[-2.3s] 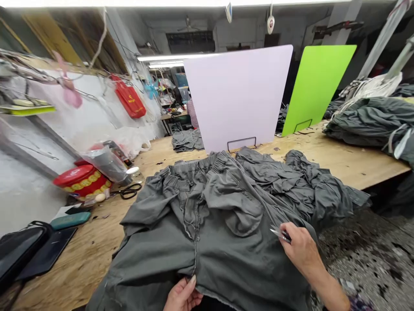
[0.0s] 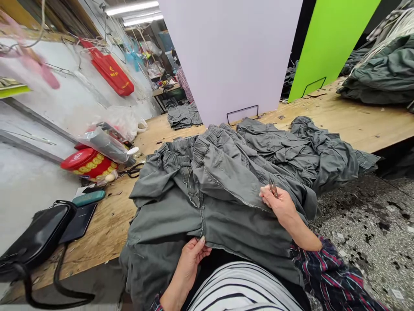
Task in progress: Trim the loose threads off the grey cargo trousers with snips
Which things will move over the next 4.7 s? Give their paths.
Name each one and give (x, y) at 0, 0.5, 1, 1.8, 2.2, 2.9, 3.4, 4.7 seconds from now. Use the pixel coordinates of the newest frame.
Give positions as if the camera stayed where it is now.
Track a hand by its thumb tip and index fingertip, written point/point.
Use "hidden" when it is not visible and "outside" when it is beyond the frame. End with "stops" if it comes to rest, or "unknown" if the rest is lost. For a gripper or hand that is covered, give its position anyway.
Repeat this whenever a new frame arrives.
small metal thread snips: (273, 188) (299, 150) (259, 181) (187, 237) (177, 240) (183, 225) (213, 214) (232, 187)
grey cargo trousers: (204, 207) (219, 191) (215, 193) (207, 198) (201, 197) (203, 194) (213, 190) (200, 215)
left hand: (207, 235)/(207, 242) (219, 230)/(222, 235) (146, 252)/(148, 251) (157, 251)/(169, 243) (153, 254)/(164, 252) (186, 267)/(194, 250) (172, 298)/(176, 285) unknown
right hand: (260, 191)/(260, 197) (286, 156)/(290, 154) unknown

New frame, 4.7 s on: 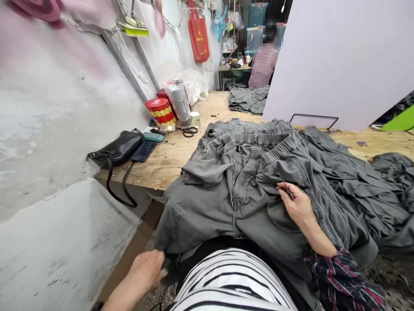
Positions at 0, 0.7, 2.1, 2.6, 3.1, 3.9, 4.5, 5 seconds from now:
small metal thread snips: (288, 191) (281, 204) (244, 213) (251, 195) (243, 189) (272, 177) (325, 189) (328, 196)
grey cargo trousers: (243, 199) (242, 190) (240, 188) (243, 188) (249, 195) (248, 202) (253, 204) (251, 207)
right hand: (281, 187)/(279, 183) (270, 200)/(267, 198) (248, 214)/(252, 220) (242, 195)/(245, 196) (243, 183)/(245, 185) (282, 177)/(284, 176) (316, 185)/(318, 187) (319, 189)/(321, 189)

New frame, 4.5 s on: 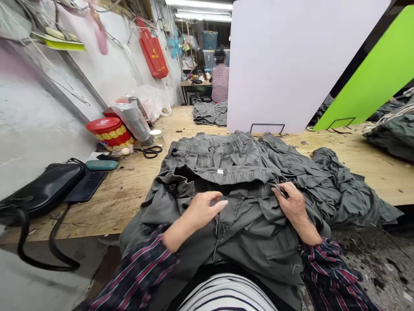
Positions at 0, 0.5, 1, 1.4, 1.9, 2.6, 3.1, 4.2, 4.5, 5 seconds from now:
small metal thread snips: (281, 190) (283, 196) (282, 194) (281, 194) (283, 196) (259, 210) (256, 217) (250, 214) (254, 224) (248, 221)
grey cargo trousers: (223, 223) (223, 225) (221, 229) (221, 224) (227, 226) (228, 230) (229, 232) (218, 228) (217, 228) (216, 234)
left hand: (221, 199)/(221, 194) (230, 193)/(231, 191) (228, 217)/(224, 207) (214, 200)/(219, 195) (249, 203)/(249, 199) (253, 220)/(251, 214) (247, 216)/(250, 208) (204, 196)/(207, 192) (190, 197)/(183, 191) (196, 208)/(195, 218)
right hand: (273, 188)/(276, 189) (276, 191)/(278, 191) (274, 193)/(276, 190) (275, 192)/(276, 190) (277, 194)/(277, 190) (261, 211)/(266, 222) (256, 220)/(261, 221) (248, 215)/(246, 209) (256, 225)/(251, 218) (249, 221)/(246, 217)

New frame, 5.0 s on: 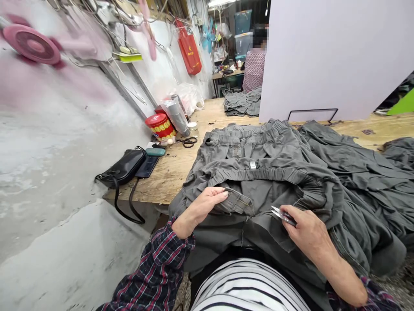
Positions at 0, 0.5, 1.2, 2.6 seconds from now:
small metal thread snips: (283, 216) (245, 208) (243, 230) (295, 137)
grey cargo trousers: (249, 220) (246, 222) (248, 218) (237, 183)
left hand: (230, 193)/(228, 202) (237, 201)/(229, 208) (238, 207)/(231, 215) (205, 131)/(202, 123)
right hand: (284, 216)/(280, 212) (246, 211)/(253, 213) (247, 222)/(251, 223) (288, 134)/(294, 131)

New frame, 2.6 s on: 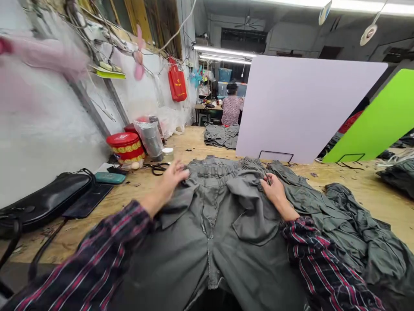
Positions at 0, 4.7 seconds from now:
small metal thread snips: (267, 180) (291, 298)
grey cargo trousers: (212, 229) outside
grey cargo trousers: (340, 223) (233, 277)
left hand: (183, 165)/(181, 156) outside
right hand: (262, 177)/(266, 174) (271, 295)/(275, 291)

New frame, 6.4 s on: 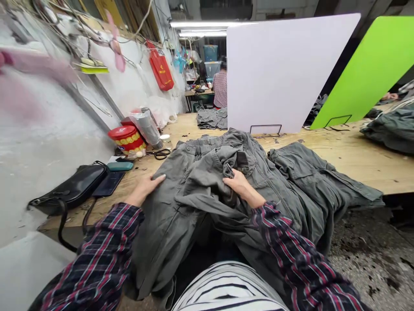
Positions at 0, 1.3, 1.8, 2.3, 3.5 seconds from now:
small metal thread snips: (228, 174) (291, 236) hidden hidden (291, 201)
grey cargo trousers: (217, 190) (227, 184) (233, 186) (232, 176) (221, 178)
left hand: (162, 175)/(158, 177) (201, 213)/(192, 216) (152, 264)/(156, 262) unknown
right hand: (225, 178)/(224, 174) (283, 246)/(282, 230) unknown

